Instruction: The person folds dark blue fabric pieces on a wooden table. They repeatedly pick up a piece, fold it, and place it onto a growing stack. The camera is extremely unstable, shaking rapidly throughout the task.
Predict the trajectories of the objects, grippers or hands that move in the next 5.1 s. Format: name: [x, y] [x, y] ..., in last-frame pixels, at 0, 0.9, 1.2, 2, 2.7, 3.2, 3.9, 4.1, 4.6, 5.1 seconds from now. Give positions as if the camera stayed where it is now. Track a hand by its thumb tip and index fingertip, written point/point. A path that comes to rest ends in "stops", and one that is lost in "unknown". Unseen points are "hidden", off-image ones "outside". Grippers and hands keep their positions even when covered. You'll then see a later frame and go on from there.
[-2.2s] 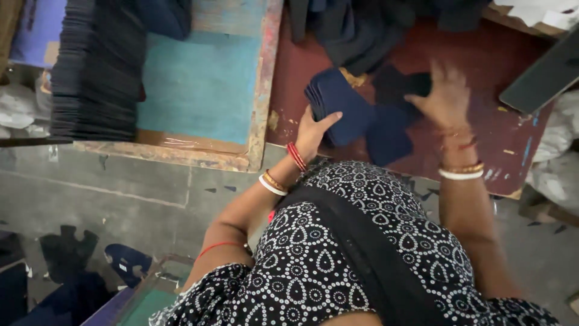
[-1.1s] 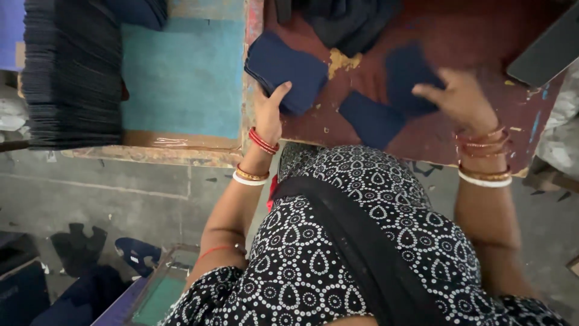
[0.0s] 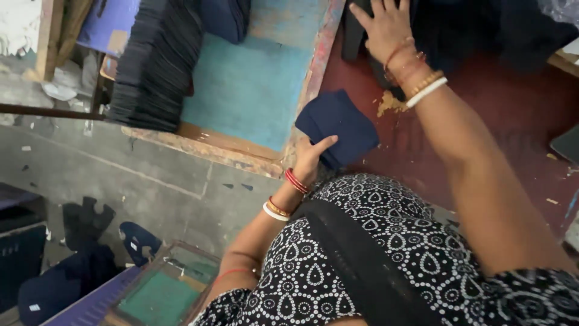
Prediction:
stack of navy fabric pieces: [337, 129] [350, 128] [354, 132] [368, 152] [375, 150] [372, 141] [376, 147] [375, 148] [379, 145] [377, 142]
loose bunch of dark fabric pieces: [412, 41] [498, 149] [539, 182] stops
left hand: [335, 140]/[329, 121] [346, 140]/[342, 121] [349, 143]/[342, 116] [362, 160]/[361, 134] [368, 161]/[365, 136] [369, 154]/[361, 127] [369, 159]/[362, 131] [368, 160]/[361, 132] [373, 157]/[361, 129] [373, 156]/[360, 126]
right hand: [367, 41]/[356, 11] [477, 167]/[488, 157] [432, 176]/[445, 164] [483, 124]/[506, 117] [435, 144]/[452, 113] [421, 137]/[442, 130] [418, 135]/[442, 114] [456, 131]/[484, 110] [407, 147]/[419, 144] [392, 161]/[402, 147]

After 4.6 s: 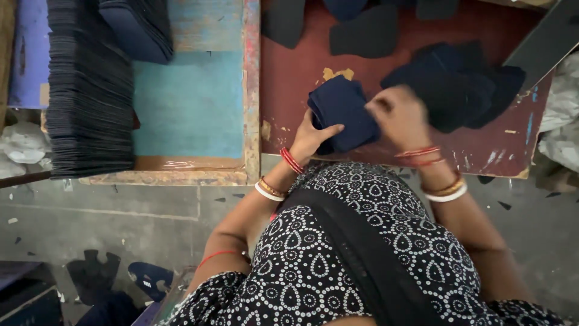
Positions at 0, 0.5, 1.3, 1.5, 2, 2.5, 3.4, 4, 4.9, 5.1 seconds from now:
stack of navy fabric pieces: [344, 114] [341, 112] [352, 114] [352, 115] [353, 117] [357, 116] [371, 89] [374, 78] [275, 63] [178, 81]
left hand: [341, 128]/[323, 104] [341, 126]/[322, 102] [344, 127]/[323, 103] [344, 128]/[323, 104] [344, 129]/[321, 106] [346, 126]/[328, 103] [364, 122]/[341, 65] [385, 107]/[348, 47] [296, 91]/[244, 47] [201, 99]/[137, 72]
right hand: [369, 107]/[379, 100] [358, 125]/[362, 109] [422, 79]/[438, 62] [439, 77]/[446, 62] [456, 73]/[454, 60] [372, 87]/[372, 77] [377, 116]/[406, 46] [408, 71]/[391, 38] [406, 94]/[394, 81] [402, 100]/[391, 94]

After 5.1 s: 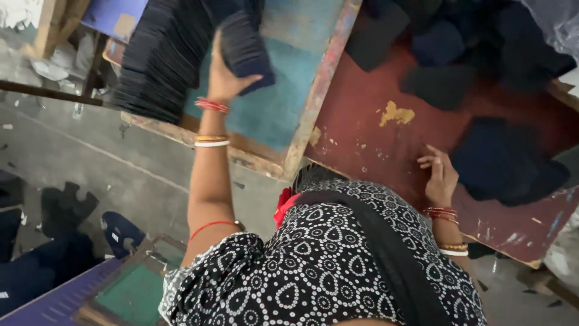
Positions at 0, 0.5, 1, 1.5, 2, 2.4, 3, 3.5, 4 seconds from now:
stack of navy fabric pieces: [246, 53] [221, 30] [208, 23] outside [235, 28] stops
stack of navy fabric pieces: hidden hidden hidden hidden hidden [424, 163] [395, 146] [395, 163] [393, 159]
left hand: [260, 78]/[216, 29] [228, 50]/outside [233, 42]/[172, 13] [238, 20]/outside [286, 48]/[258, 26] [403, 152]/[406, 136] [408, 138]/[402, 132] [411, 152]/[410, 146] [407, 150]/[409, 148]
right hand: [439, 155]/[429, 147] [424, 154]/[419, 148] [416, 148]/[413, 144] [416, 148]/[415, 144] [445, 170]/[479, 161] [437, 164]/[452, 163] [415, 154]/[425, 144] [430, 167]/[443, 162] [444, 174]/[476, 152]

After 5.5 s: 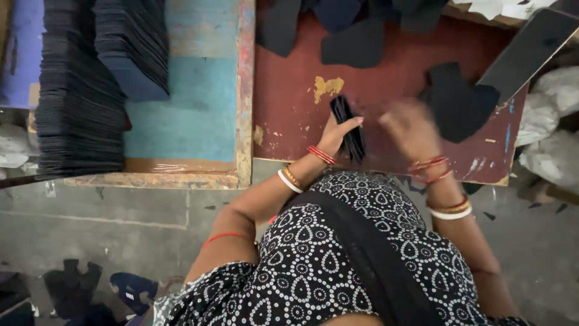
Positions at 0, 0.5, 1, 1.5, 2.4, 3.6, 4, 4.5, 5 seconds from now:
stack of navy fabric pieces: [347, 129] [338, 114] [344, 122] [332, 110] [326, 115] [305, 87] [320, 102] [296, 92] [286, 115]
navy fabric piece: hidden [453, 113] [453, 113] [429, 114] hidden hidden hidden hidden hidden
black fabric piece: hidden [383, 108] [388, 110] [388, 110] [377, 119] [314, 81] hidden hidden hidden
left hand: [359, 119]/[351, 104] [352, 127]/[333, 93] [359, 121]/[346, 97] [342, 124]/[326, 91] [341, 122]/[320, 91] [319, 89]/[307, 72] [331, 115]/[312, 82] [313, 104]/[279, 72] [303, 128]/[271, 97]
right hand: [384, 122]/[393, 106] [388, 116]/[409, 107] [361, 140]/[364, 118] [438, 129]/[447, 107] [387, 116]/[402, 106] [323, 93]/[320, 73] outside [375, 19]/[374, 8] outside

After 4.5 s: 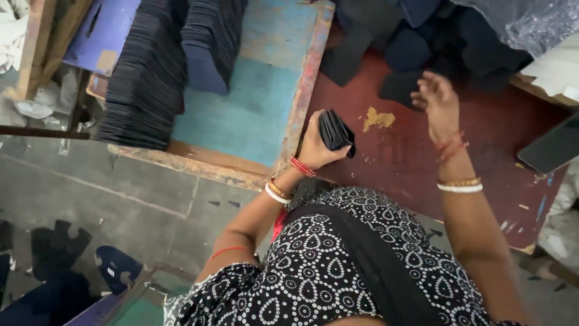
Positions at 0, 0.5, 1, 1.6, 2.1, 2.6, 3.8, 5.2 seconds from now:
stack of navy fabric pieces: [337, 132] [323, 152] [324, 154] [335, 171] [332, 174] [329, 171] [308, 159] [333, 170]
loose bunch of dark fabric pieces: hidden [417, 13] [388, 120] [392, 152] [363, 182] stops
navy fabric piece: hidden hidden hidden [419, 139] [425, 150] [370, 172] [495, 273] hidden
left hand: [349, 147]/[326, 111] [336, 168]/[313, 131] [336, 168]/[314, 133] [344, 184]/[330, 144] [342, 187]/[329, 148] [330, 170]/[342, 156] [323, 171]/[304, 137] [326, 160]/[351, 151]
right hand: [423, 86]/[423, 75] outside [410, 121]/[421, 109] [409, 165]/[440, 139] [428, 181]/[441, 146] [390, 197]/[398, 155] [488, 227]/[485, 218] [375, 183]/[376, 160]

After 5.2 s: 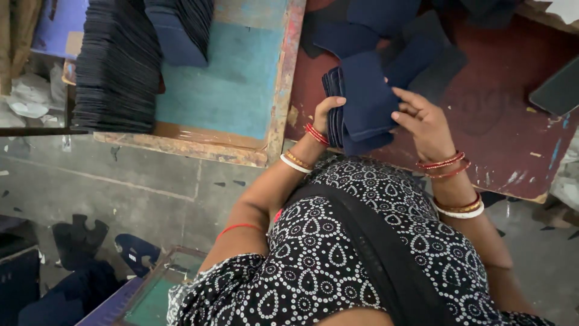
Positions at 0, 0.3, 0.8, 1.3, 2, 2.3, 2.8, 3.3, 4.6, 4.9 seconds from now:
stack of navy fabric pieces: [348, 110] [339, 102] [342, 103] [343, 106] [344, 116] [331, 103] [330, 104] [329, 89] [329, 96] [330, 98]
navy fabric piece: [369, 94] [536, 189] hidden hidden hidden hidden hidden hidden hidden hidden
left hand: [339, 100]/[366, 88] [326, 96]/[351, 77] [341, 97]/[352, 79] [357, 108]/[344, 75] [344, 108]/[348, 88] [336, 100]/[333, 81] [321, 103]/[334, 86] [330, 97]/[317, 82] [329, 105]/[315, 90] [328, 108]/[313, 92]
right hand: [395, 116]/[394, 90] [538, 134]/[537, 131] [421, 105]/[443, 98] [363, 119]/[367, 104] [364, 110]/[366, 98] [390, 90]/[384, 57] [352, 110]/[353, 83] [386, 84]/[393, 39] [398, 48]/[400, 34] [372, 91]/[372, 59]

